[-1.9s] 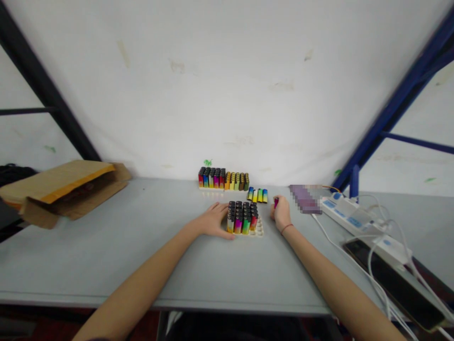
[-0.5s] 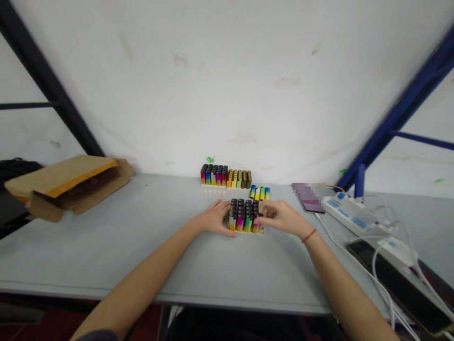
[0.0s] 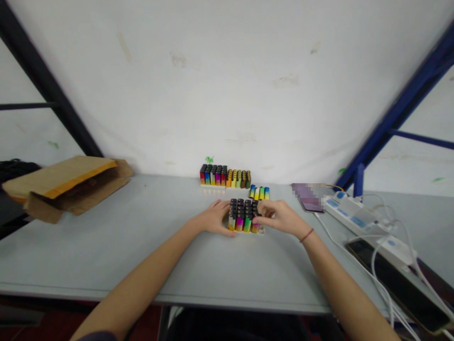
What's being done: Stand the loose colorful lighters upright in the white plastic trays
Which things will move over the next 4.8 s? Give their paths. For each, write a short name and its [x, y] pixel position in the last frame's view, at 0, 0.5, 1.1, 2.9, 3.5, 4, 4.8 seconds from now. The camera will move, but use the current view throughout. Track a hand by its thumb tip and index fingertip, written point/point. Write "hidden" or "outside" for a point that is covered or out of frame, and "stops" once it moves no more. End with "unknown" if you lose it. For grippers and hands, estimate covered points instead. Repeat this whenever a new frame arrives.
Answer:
blue and yellow lighter: [267, 193] [267, 193] [276, 198] [276, 200] [275, 200] [273, 201] [265, 202]
right hand: [253, 221]/[262, 219] [269, 196]/[268, 196] [279, 201]/[276, 199] [279, 192]/[274, 199] [278, 194]/[274, 199] [275, 195]/[272, 201] [266, 196]/[263, 196]

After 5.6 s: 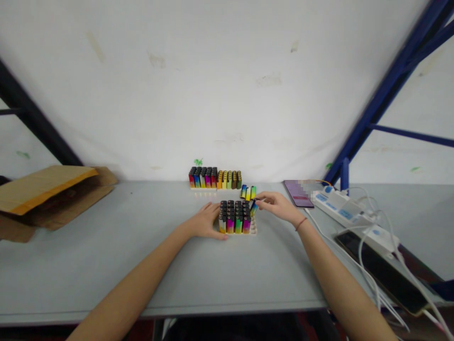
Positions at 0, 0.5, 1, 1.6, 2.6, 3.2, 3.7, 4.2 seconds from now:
green and yellow lighter: [253, 192] [253, 192] [265, 201] [266, 193] hidden [269, 198] stops
right hand: [255, 203]/[251, 204] [254, 199]/[254, 195] [270, 206]/[266, 200] [264, 196]/[263, 193] unknown

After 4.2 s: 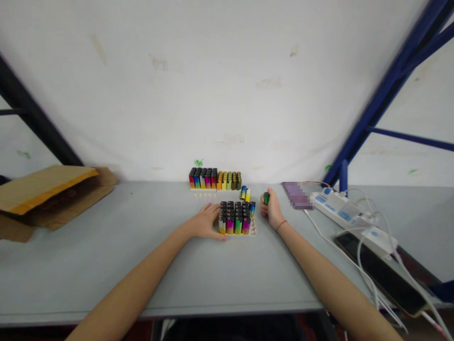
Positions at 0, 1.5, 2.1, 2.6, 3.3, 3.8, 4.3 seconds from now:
green and yellow lighter: [266, 198] [268, 198] [270, 199] [272, 213] [254, 224] stops
silver and yellow lighter: [248, 195] [248, 195] [248, 195] [248, 195] [248, 195] [256, 200] [262, 196]
right hand: [267, 188]/[264, 200] [271, 191]/[266, 200] [270, 193]/[268, 200] [263, 204]/[266, 206] [258, 198]/[254, 200] [256, 201]/[256, 202] [256, 195]/[257, 198]

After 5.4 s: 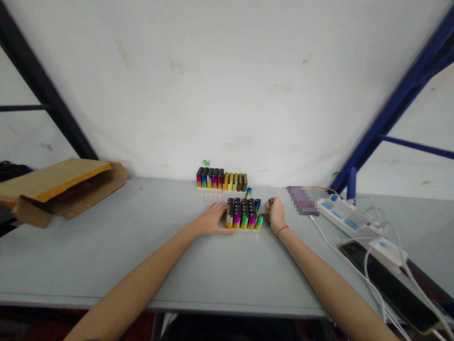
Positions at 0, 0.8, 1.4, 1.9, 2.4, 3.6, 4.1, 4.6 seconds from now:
silver and yellow lighter: [270, 203] [272, 202] [272, 203] [261, 206] [251, 207] stops
blue and yellow lighter: [249, 193] [249, 193] [249, 193] [249, 193] [249, 193] [249, 193] [251, 193] [262, 203]
white plastic tray of lighters: [244, 217] [233, 211] stops
left hand: [233, 234]/[232, 208] [222, 226]/[223, 203] stops
right hand: [271, 198]/[270, 208] [272, 198]/[272, 206] [272, 199]/[271, 206] [258, 197]/[258, 201] [252, 207]/[248, 204] [254, 208]/[248, 198] [252, 206]/[247, 198] [265, 206]/[262, 200]

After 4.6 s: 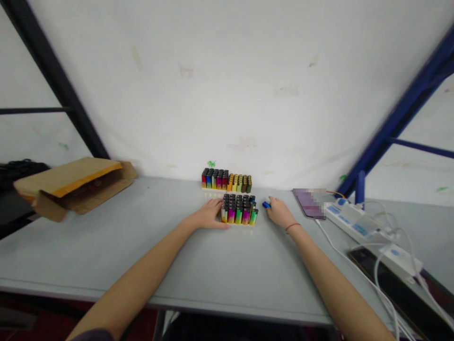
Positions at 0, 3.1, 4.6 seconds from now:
blue and yellow lighter: [267, 205] [271, 207] [251, 205]
right hand: [269, 208]/[267, 202] [274, 197]/[269, 210] [264, 208]/[258, 200]

